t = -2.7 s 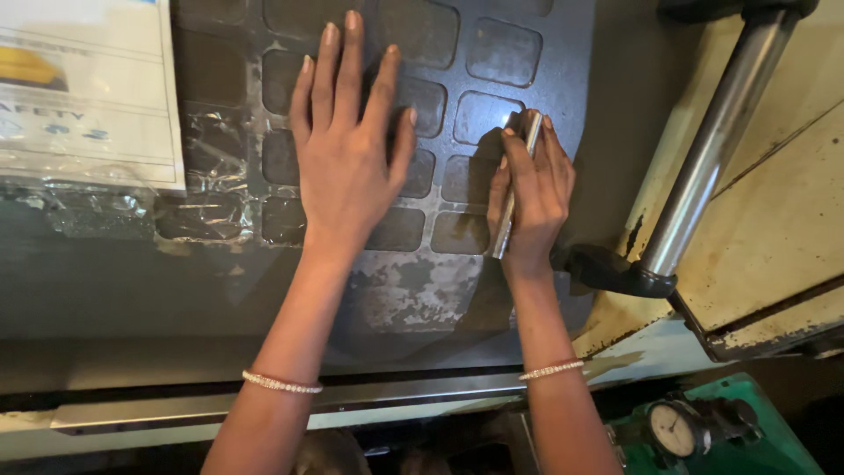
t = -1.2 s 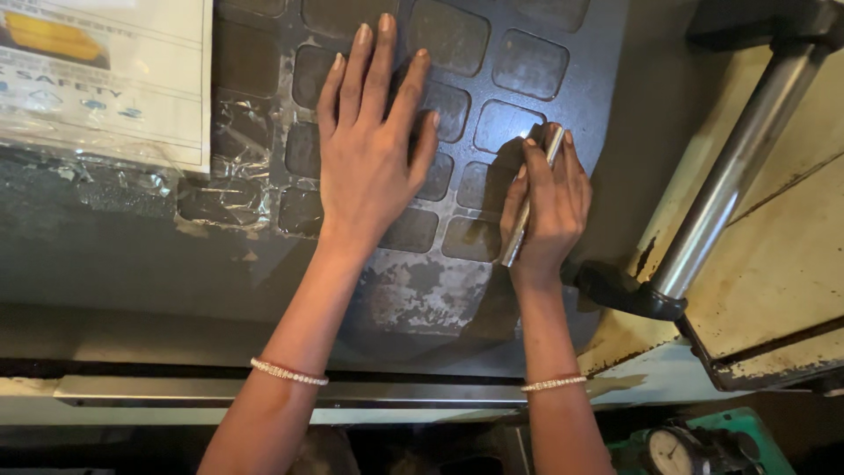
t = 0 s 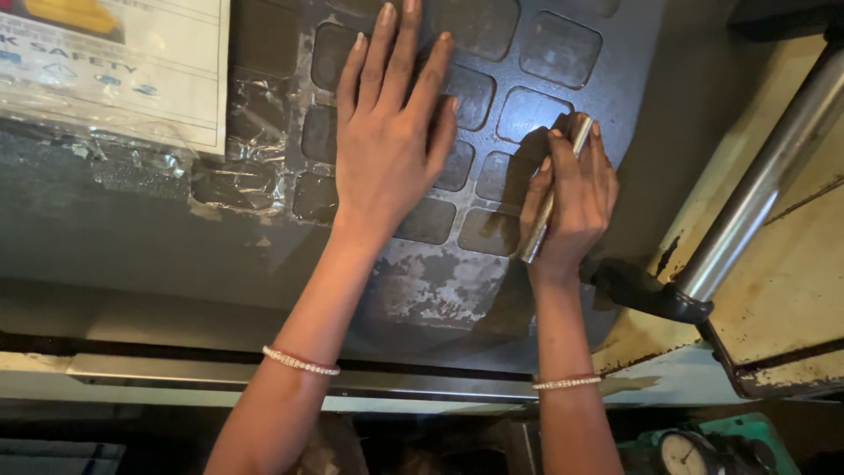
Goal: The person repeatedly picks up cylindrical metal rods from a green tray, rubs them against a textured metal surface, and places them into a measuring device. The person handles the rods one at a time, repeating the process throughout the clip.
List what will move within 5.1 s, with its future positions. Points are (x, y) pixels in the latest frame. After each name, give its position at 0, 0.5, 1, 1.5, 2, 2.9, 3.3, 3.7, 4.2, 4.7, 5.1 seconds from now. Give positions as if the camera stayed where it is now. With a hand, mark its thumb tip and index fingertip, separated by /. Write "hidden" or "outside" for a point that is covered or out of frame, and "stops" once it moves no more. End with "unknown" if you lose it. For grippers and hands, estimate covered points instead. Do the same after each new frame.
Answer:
steel rod: (557, 190) (556, 190) (558, 189) (557, 188) (557, 186) (558, 200) (656, 286) (759, 345) (757, 362) (713, 336) (632, 310)
gray sliding machine door with steel handle: (388, 154) (388, 154) (388, 154) (388, 154) (388, 154) (388, 154) (388, 154) (417, 155) (408, 167) (308, 145) (76, 58)
right hand: (551, 165)/(558, 134) (550, 163)/(558, 133) (552, 163)/(558, 134) (551, 163)/(560, 133) (552, 161)/(557, 133) (554, 176)/(560, 145) (659, 249)/(657, 225) (782, 305)/(782, 290) (772, 312)/(765, 303) (710, 293)/(713, 283) (639, 267)/(617, 272)

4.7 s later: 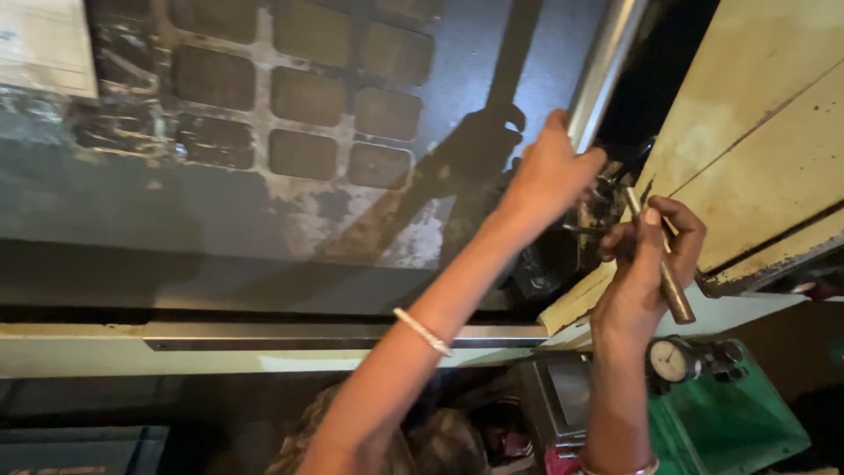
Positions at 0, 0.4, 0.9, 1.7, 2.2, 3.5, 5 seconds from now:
steel rod: (658, 255) (582, 236) (466, 211) (354, 110) (333, 101) hidden (299, 88)
gray sliding machine door with steel handle: (262, 92) (36, 10) outside outside outside outside outside
left hand: (597, 153)/(566, 115) (470, 109)/(448, 73) (249, 35)/(212, 3) outside outside outside outside
right hand: (653, 213)/(658, 206) (584, 193)/(568, 202) (470, 172)/(448, 191) (347, 87)/(328, 100) (346, 86)/(326, 81) (300, 77)/(284, 92) (316, 92)/(320, 93)

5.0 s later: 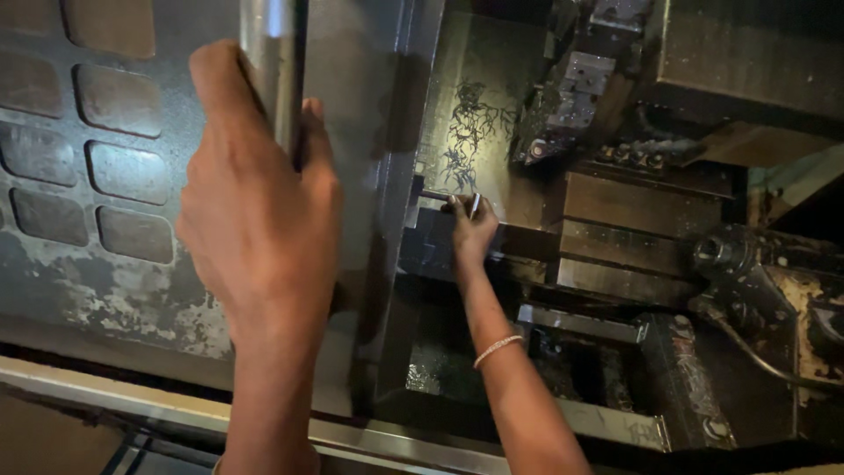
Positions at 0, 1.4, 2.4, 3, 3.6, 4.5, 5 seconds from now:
steel rod: (437, 197) (454, 209) hidden hidden hidden hidden hidden
steel rod: (475, 205) (467, 337) (675, 473) outside outside outside outside
gray sliding machine door with steel handle: (79, 166) outside (263, 164) (545, 217) (605, 232) (609, 238) (679, 236)
left hand: (308, 105)/(235, 60) (315, 219)/(315, 196) (732, 312)/(678, 296) outside outside outside outside
right hand: (453, 199)/(457, 199) (460, 284)/(452, 283) (708, 413)/(684, 400) outside outside outside outside

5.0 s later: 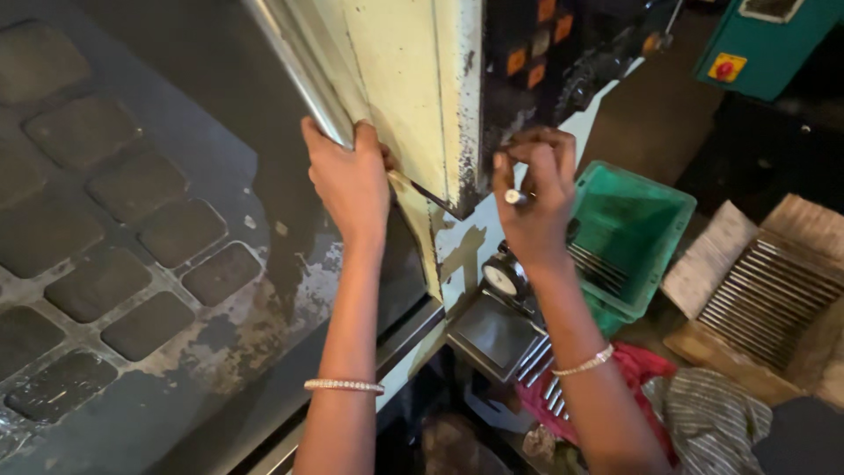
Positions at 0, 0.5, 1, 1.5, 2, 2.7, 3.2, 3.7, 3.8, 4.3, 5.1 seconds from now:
steel rod: (520, 198) (503, 192) (518, 179) (472, 294) (489, 320) (493, 315) (495, 304) (495, 302) (494, 302) (496, 303) (506, 313)
gray sliding machine door with steel handle: (63, 222) (150, 238) (160, 216) (148, 212) (151, 213) (151, 206) (157, 208) (153, 210) (150, 210) stops
left hand: (362, 124)/(328, 117) (367, 143)/(340, 127) (360, 152)/(339, 142) (353, 147)/(339, 142) (356, 152)/(341, 147) (355, 145)/(337, 135) (359, 145)/(336, 134) (358, 145)/(326, 131) (358, 148)/(328, 134) (360, 148)/(328, 133) (392, 191)/(328, 171)
right hand: (500, 154)/(510, 152) (492, 152)/(503, 149) (492, 164)/(500, 153) (470, 299)/(461, 307) (485, 330)/(486, 321) (490, 333)/(489, 322) (492, 320)/(491, 308) (492, 315)/(493, 306) (491, 314)/(494, 306) (492, 314)/(493, 302) (498, 328)/(506, 321)

